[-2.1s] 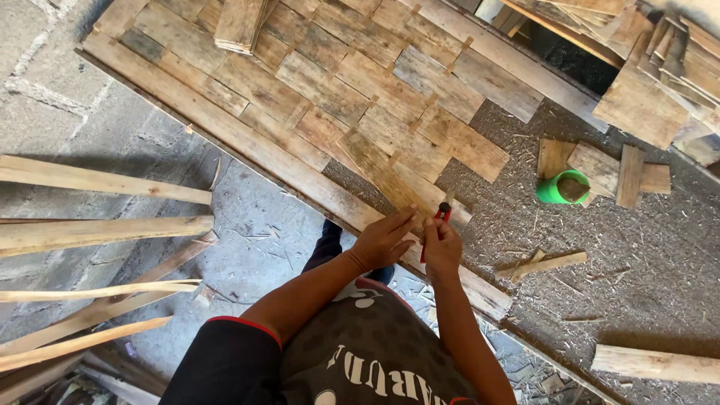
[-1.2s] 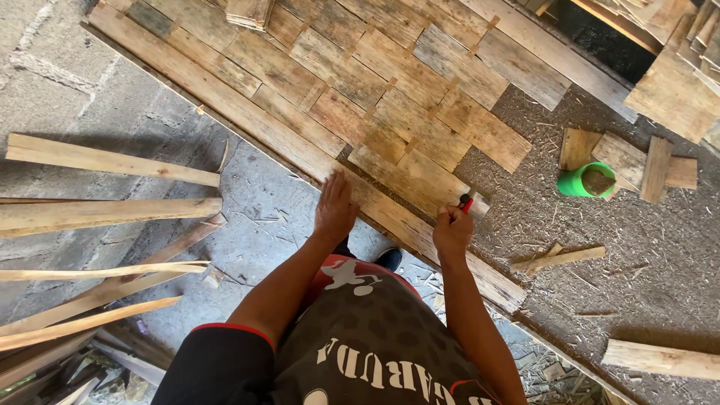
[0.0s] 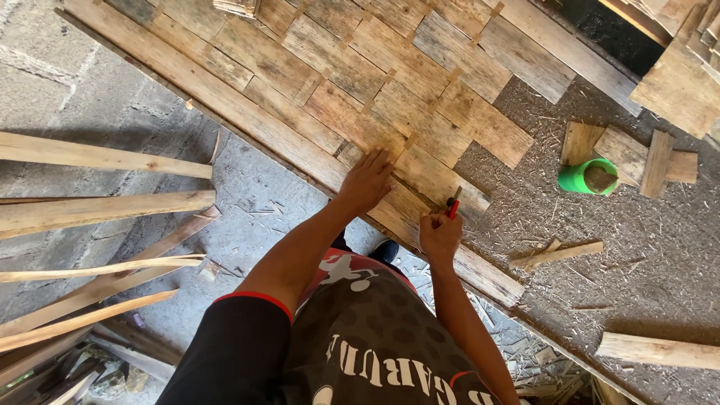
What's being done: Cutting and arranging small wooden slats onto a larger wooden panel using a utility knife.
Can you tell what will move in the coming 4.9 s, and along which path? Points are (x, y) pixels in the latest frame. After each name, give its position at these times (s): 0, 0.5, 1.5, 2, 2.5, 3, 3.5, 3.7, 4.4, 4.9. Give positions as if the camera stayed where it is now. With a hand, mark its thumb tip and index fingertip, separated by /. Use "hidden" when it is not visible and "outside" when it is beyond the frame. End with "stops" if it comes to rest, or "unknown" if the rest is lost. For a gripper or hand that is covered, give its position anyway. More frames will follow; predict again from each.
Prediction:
red utility knife: (452, 207) (452, 207) (455, 205) (453, 195) (453, 193) (452, 192) (455, 191) (480, 197) (444, 190) (439, 190)
narrow wooden slat: (397, 195) (396, 194) (392, 186) (381, 177) (382, 177) (380, 175) (384, 175) stops
left hand: (393, 187)/(391, 162) (393, 188)/(391, 164) (370, 172)/(363, 161) (346, 183)/(343, 163) (346, 178)/(343, 160) (346, 177)/(344, 159) (376, 180)/(343, 152) (375, 179)/(341, 152) (377, 180)/(358, 146) (390, 185)/(358, 150)
right hand: (423, 213)/(428, 223) (422, 212)/(427, 223) (425, 210)/(429, 219) (424, 201)/(430, 209) (422, 199)/(428, 208) (420, 200)/(428, 205) (425, 198)/(431, 200) (448, 207)/(456, 201) (424, 206)/(428, 194) (426, 204)/(427, 194)

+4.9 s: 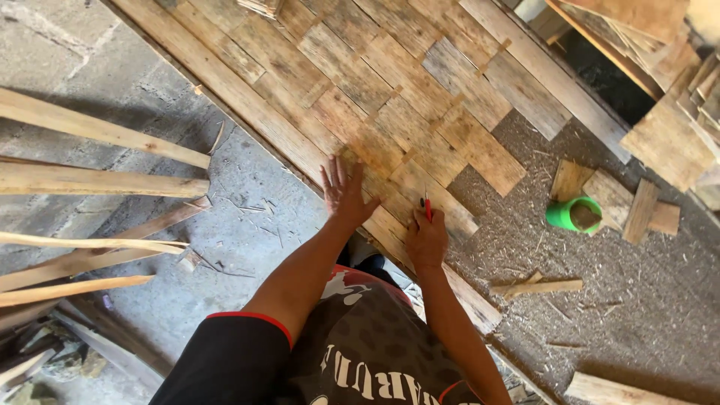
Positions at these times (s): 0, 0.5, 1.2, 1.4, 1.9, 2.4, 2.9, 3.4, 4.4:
red utility knife: (428, 209) (425, 207) (421, 203) (414, 188) (363, 167) (353, 162) stops
narrow wooden slat: (377, 190) (376, 186) (375, 189) (377, 189) (366, 185) stops
left hand: (381, 197)/(357, 159) (380, 196)/(354, 161) (379, 201)/(351, 167) (381, 201)/(351, 168) (381, 205)/(343, 164) stops
right hand: (413, 220)/(415, 212) (407, 217)/(411, 208) (404, 223)/(409, 209) (415, 209)/(406, 196) (370, 174)/(361, 156) (362, 168)/(352, 152) (363, 168)/(353, 149) (367, 167)/(353, 149) (373, 165)/(358, 149)

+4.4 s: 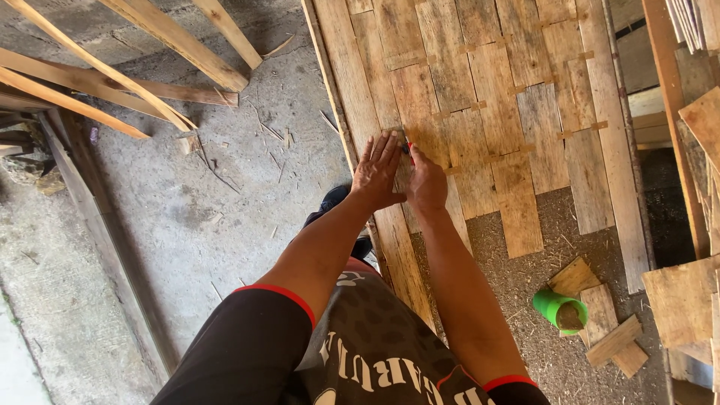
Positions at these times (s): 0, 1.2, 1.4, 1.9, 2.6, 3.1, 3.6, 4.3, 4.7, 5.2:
red utility knife: (407, 147) (416, 165) (415, 168) (416, 175) (420, 188) (420, 192) (419, 200) (424, 212) (428, 219) (430, 226)
right hand: (420, 166)/(416, 143) (406, 191)/(420, 160) (416, 186)/(420, 162) (418, 192)/(420, 169) (421, 202)/(423, 181) (421, 212)/(424, 187) (420, 218)/(423, 192) (426, 227)/(427, 207) (428, 232)/(428, 212) (431, 236)/(429, 219)

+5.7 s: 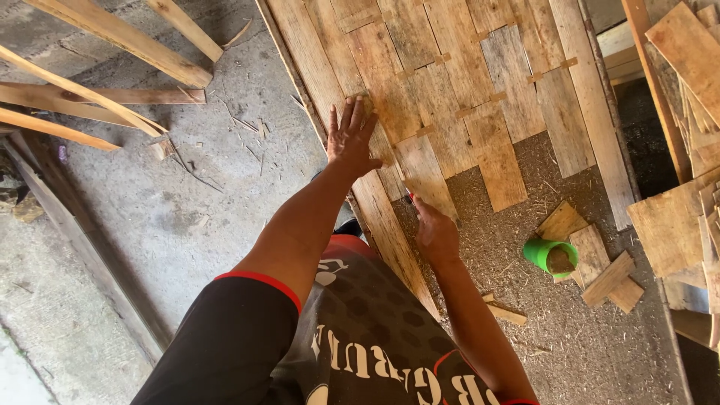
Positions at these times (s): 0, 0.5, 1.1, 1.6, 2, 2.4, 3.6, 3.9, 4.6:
red utility knife: (411, 197) (418, 215) (455, 250) (470, 272) stops
narrow wooden slat: (380, 147) (381, 148) (386, 150) (386, 152) (388, 152) (391, 153) (398, 157) stops
thin wood sliver: hidden hidden hidden (405, 175) (399, 159) (445, 226) (505, 327) stops
left hand: (384, 170)/(375, 111) (383, 167)/(374, 110) (387, 167)/(377, 112) (390, 168)/(379, 112) (391, 169)/(379, 112) (394, 168)/(381, 111) (399, 166)/(386, 113) (398, 166)/(385, 114) (393, 163)/(388, 120)
right hand: (421, 215)/(416, 193) (428, 232)/(423, 213) (457, 249)/(461, 247) (409, 187)/(418, 188) (417, 190)/(421, 191) (449, 245)/(451, 247) (404, 211)/(413, 202) stops

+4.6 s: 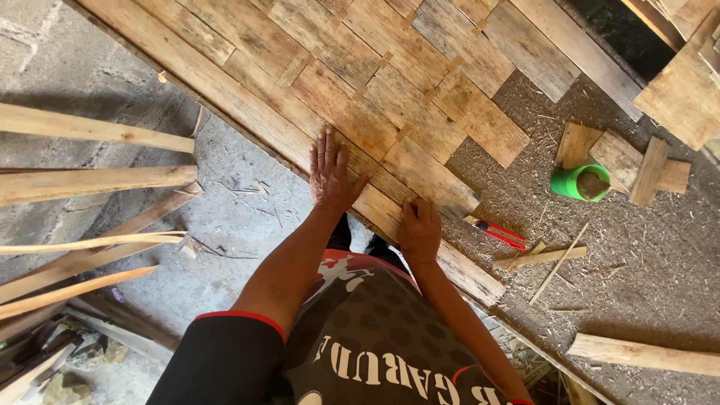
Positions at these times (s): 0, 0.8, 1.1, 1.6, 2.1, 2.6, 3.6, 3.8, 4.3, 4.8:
narrow wooden slat: (369, 168) (363, 167) (356, 164) (349, 154) stops
thin wood sliver: (559, 263) (559, 263) (559, 263) (601, 293) (637, 242) (627, 236) (548, 227) (545, 224) (546, 225) (573, 257)
scrap wood strips: (539, 259) (539, 259) (539, 259) (539, 259) (539, 259) (539, 259) (545, 232) (539, 227) (535, 232) (561, 259)
left hand: (369, 174)/(342, 141) (372, 171)/(342, 136) (371, 171)/(338, 131) (364, 175)/(330, 140) (388, 215)/(363, 178) (465, 239)/(466, 211) (517, 237)/(501, 226) (513, 226)/(502, 238) (522, 230)/(509, 231) (554, 250)/(526, 251)
right hand: (405, 212)/(405, 197) (538, 264)/(552, 261) (548, 276)/(553, 277) (582, 297)/(586, 316) (599, 257)/(601, 266) (587, 265)/(589, 266) (519, 246)/(524, 254) (521, 240)/(523, 246) (514, 241)/(516, 252) (539, 262)/(535, 266)

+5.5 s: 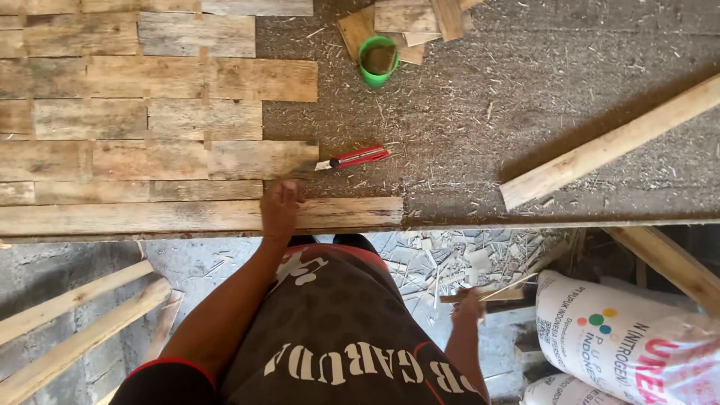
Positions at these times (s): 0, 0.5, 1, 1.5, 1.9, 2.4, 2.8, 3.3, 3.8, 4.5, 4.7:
red utility knife: (354, 158) (354, 158) (354, 158) (354, 158) (326, 186) (360, 181) (393, 166) stops
left hand: (292, 181)/(301, 189) (254, 205)/(265, 206) (183, 266)/(194, 266) (182, 235)/(195, 238) (177, 241)/(181, 245) (182, 242)/(185, 247) (204, 242)/(205, 245) (281, 239)/(274, 238) (319, 254)/(313, 253) (322, 246)/(314, 248) (321, 245)/(316, 246)
right hand: (473, 287)/(468, 287) (487, 241)/(474, 249) (532, 237)/(517, 240) (416, 193)/(421, 188) (332, 191)/(317, 176) (367, 183)/(362, 172) (405, 172)/(406, 161) (394, 111)/(398, 80) (373, 100)/(344, 60) outside outside

